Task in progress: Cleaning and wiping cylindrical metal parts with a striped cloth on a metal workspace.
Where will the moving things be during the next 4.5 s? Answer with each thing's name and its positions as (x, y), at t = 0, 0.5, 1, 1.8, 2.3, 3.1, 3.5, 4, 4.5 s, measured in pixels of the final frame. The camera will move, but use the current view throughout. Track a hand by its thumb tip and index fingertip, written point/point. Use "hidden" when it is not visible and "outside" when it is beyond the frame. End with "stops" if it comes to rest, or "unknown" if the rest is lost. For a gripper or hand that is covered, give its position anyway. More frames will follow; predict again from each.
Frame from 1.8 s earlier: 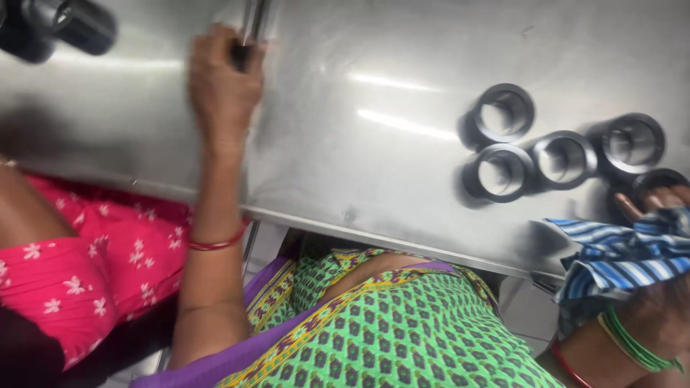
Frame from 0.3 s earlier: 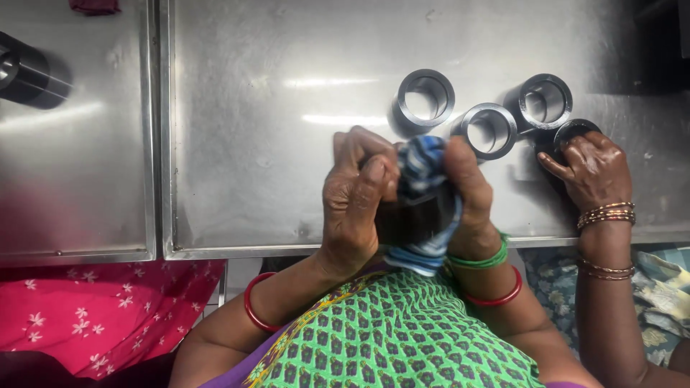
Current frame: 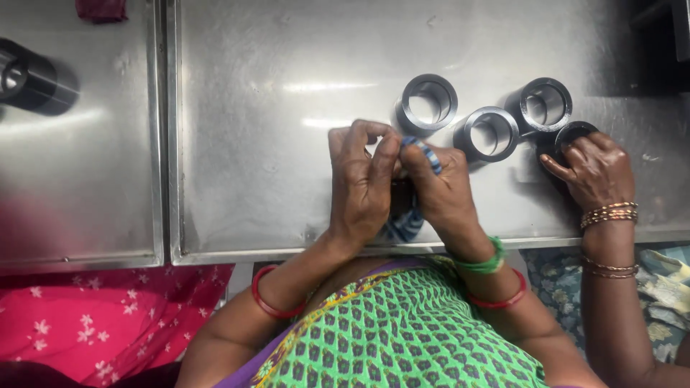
blue striped cloth: (415, 189) (417, 225) (497, 166) (521, 171) (465, 201) (369, 154) (400, 180) (418, 189) (416, 189)
black metal cylinder: (400, 198) (404, 169) (343, 176) (63, 123) (60, 118) stops
black metal cylinder: (427, 103) (427, 103) (427, 103) (427, 103) (406, 124) (388, 167) (372, 207) (413, 199) (392, 172)
left hand: (390, 140)/(396, 144) (366, 138)/(394, 140) (303, 114)/(381, 118) (139, 122)/(95, 106) (407, 154)/(409, 139) (342, 137)/(359, 144) (347, 148)/(373, 155) (395, 135)/(408, 137) (370, 123)/(400, 137)
right hand: (423, 144)/(401, 164) (456, 152)/(410, 154) (535, 163)/(537, 165) (578, 136)/(566, 117) (576, 126)/(539, 120) (562, 103)/(546, 102) (378, 162)/(377, 169) (464, 140)/(409, 166) (397, 171)/(410, 176)

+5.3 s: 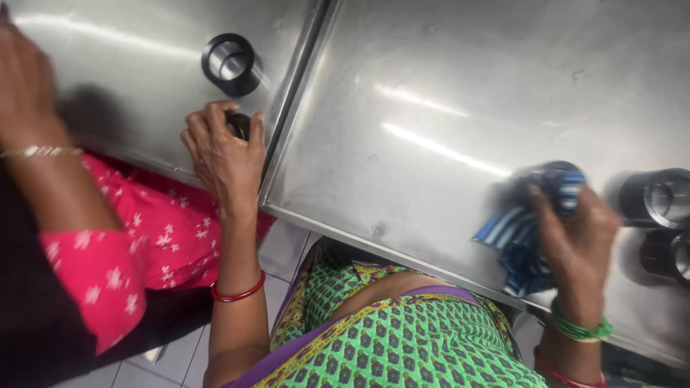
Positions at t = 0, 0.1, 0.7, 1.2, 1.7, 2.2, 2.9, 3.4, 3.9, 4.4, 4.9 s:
blue striped cloth: (528, 228) (503, 228) (470, 181) (500, 251) (551, 202) (521, 204) (518, 221) outside outside (599, 200) outside
black metal cylinder: (237, 126) (235, 116) (258, 110) hidden hidden hidden hidden hidden hidden hidden hidden
black metal cylinder: (552, 181) (512, 181) (493, 177) (476, 173) (548, 241) (518, 240) (487, 221) (353, 145) (269, 97) hidden hidden
black metal cylinder: (658, 198) (658, 198) (658, 198) (658, 198) (658, 198) (658, 198) (658, 198) (658, 198) (658, 198) (556, 189) (466, 188)
black metal cylinder: (668, 257) (668, 257) (668, 257) (668, 257) (668, 257) (668, 257) (668, 257) (668, 257) (668, 257) (590, 267) (545, 283)
black metal cylinder: hidden hidden hidden hidden hidden hidden outside outside outside (617, 206) hidden
left hand: (264, 118)/(229, 108) (263, 116)/(221, 103) (452, 156)/(449, 140) (464, 208)/(460, 191) (500, 186)/(518, 208) (503, 176)/(494, 175) (445, 151)/(464, 164) unknown
right hand: (532, 191)/(540, 187) (507, 197)/(510, 189) (444, 218)/(454, 187) (501, 269)/(492, 258) (556, 188)/(530, 183) (527, 175)/(501, 197) (533, 195)/(517, 196) outside (653, 213)/outside (592, 187)/(603, 179) (688, 204)/outside

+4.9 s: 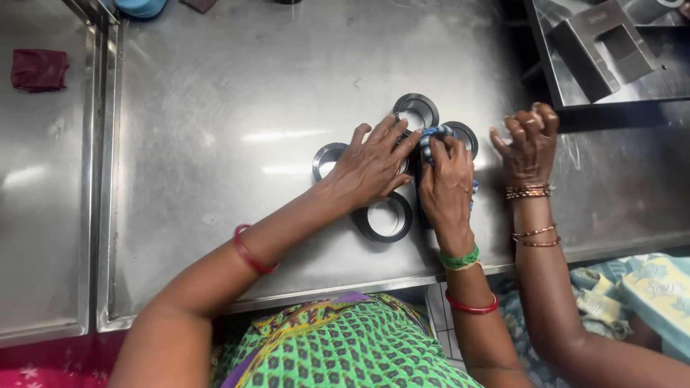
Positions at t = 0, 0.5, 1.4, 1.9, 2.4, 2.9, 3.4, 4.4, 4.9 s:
blue striped cloth: (439, 145) (411, 178) (350, 142) (315, 162) (502, 190) (382, 216) (373, 210) (388, 232) (388, 200)
black metal cylinder: (334, 165) (334, 165) (334, 165) (334, 165) (334, 165) (334, 165) (334, 165) (334, 165) (285, 199)
black metal cylinder: (458, 141) (427, 168) (364, 196) stops
left hand: (408, 182)/(413, 131) (390, 193)/(383, 145) (216, 137)/(245, 145) (214, 137)/(246, 148) (215, 136)/(245, 150) (216, 141)/(246, 154) (214, 141)/(247, 153) (341, 254)/(339, 215) (258, 224)/(242, 207)
right hand: (431, 157)/(435, 136) (411, 193)/(407, 170) (306, 181)/(311, 150) (286, 232)/(284, 196) (523, 167)/(512, 150) (452, 160)/(447, 157) (468, 156)/(470, 134) (430, 200)/(428, 179) (408, 198)/(404, 176)

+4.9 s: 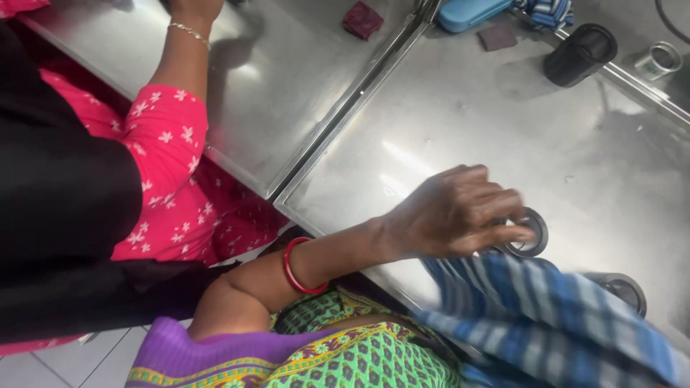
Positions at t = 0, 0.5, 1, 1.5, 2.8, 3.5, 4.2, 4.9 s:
blue striped cloth: (544, 318) (526, 298) (496, 268) (551, 278) (526, 315) outside (523, 282) (517, 322)
black metal cylinder: (466, 240) (454, 235) (472, 217) (503, 266) (493, 265) (347, 74) hidden hidden
black metal cylinder: (507, 286) (507, 286) (507, 286) (507, 286) (507, 286) (507, 286) (513, 292) (521, 299)
left hand: (519, 255)/(519, 235) (459, 267)/(455, 253) (464, 179)/(463, 196) (512, 225)/(519, 250) (501, 210)/(524, 242) (356, 79)/(350, 57) (524, 258)/(530, 278) (545, 242)/(557, 257)

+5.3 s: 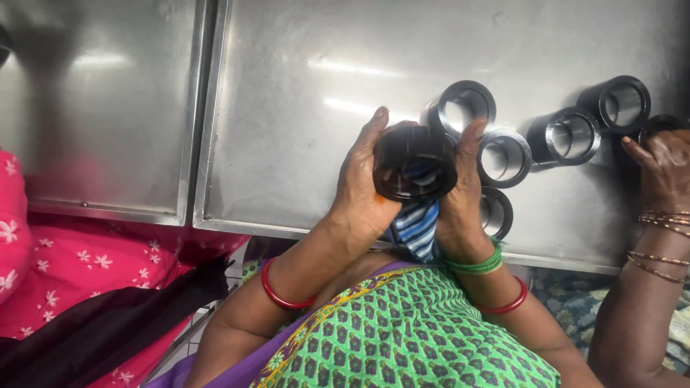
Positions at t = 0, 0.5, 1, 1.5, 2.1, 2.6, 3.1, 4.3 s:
blue striped cloth: (418, 224) (424, 219) (421, 218) (375, 168) (411, 193) (585, 211) (554, 205) (429, 238)
black metal cylinder: (465, 108) (465, 108) (465, 108) (465, 108) (465, 108) (465, 108) (459, 134) (439, 230)
black metal cylinder: (415, 164) (416, 151) (409, 151) (371, 151) (306, 174) (160, 55) (134, 42) hidden
left hand: (379, 113)/(411, 125) (368, 124)/(387, 154) (374, 116)/(399, 129) (349, 118)/(383, 122) (315, 153)/(350, 124) (185, 56)/(154, 29) (445, 171)/(450, 146) (404, 139)/(427, 144)
right hand: (480, 123)/(418, 134) (468, 125)/(424, 134) (473, 131)/(421, 132) (373, 192)/(383, 164) (432, 182)/(424, 164) (628, 180)/(631, 165) (574, 173)/(572, 174) (451, 144)/(425, 178)

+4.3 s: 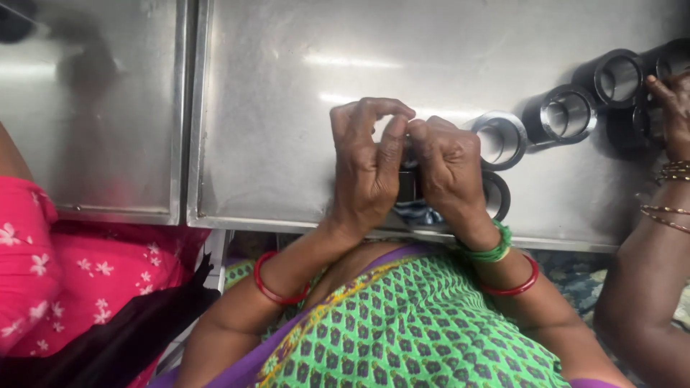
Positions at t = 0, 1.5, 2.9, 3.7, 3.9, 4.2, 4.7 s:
blue striped cloth: (418, 213) (602, 190) (466, 130) (418, 160) (418, 187) (430, 190) (501, 237)
black metal cylinder: (493, 196) (493, 196) (493, 196) hidden hidden hidden (462, 212)
black metal cylinder: (406, 181) (150, 99) (59, 22) (59, 22) (59, 22) hidden hidden
black metal cylinder: (497, 140) (497, 140) (435, 155) (411, 162) (413, 135) (353, 149) (142, 108)
left hand: (385, 114)/(410, 120) (175, 90)/(132, 77) (400, 122)/(420, 138) (406, 145)/(415, 160) (385, 121)/(416, 132) (318, 93)/(369, 99) (172, 104)/(113, 91)
right hand: (433, 117)/(413, 156) (634, 139)/(628, 162) (467, 122)/(465, 105) (431, 154)/(424, 126) (429, 157)/(430, 128) (455, 175)/(444, 147) (492, 203)/(496, 194)

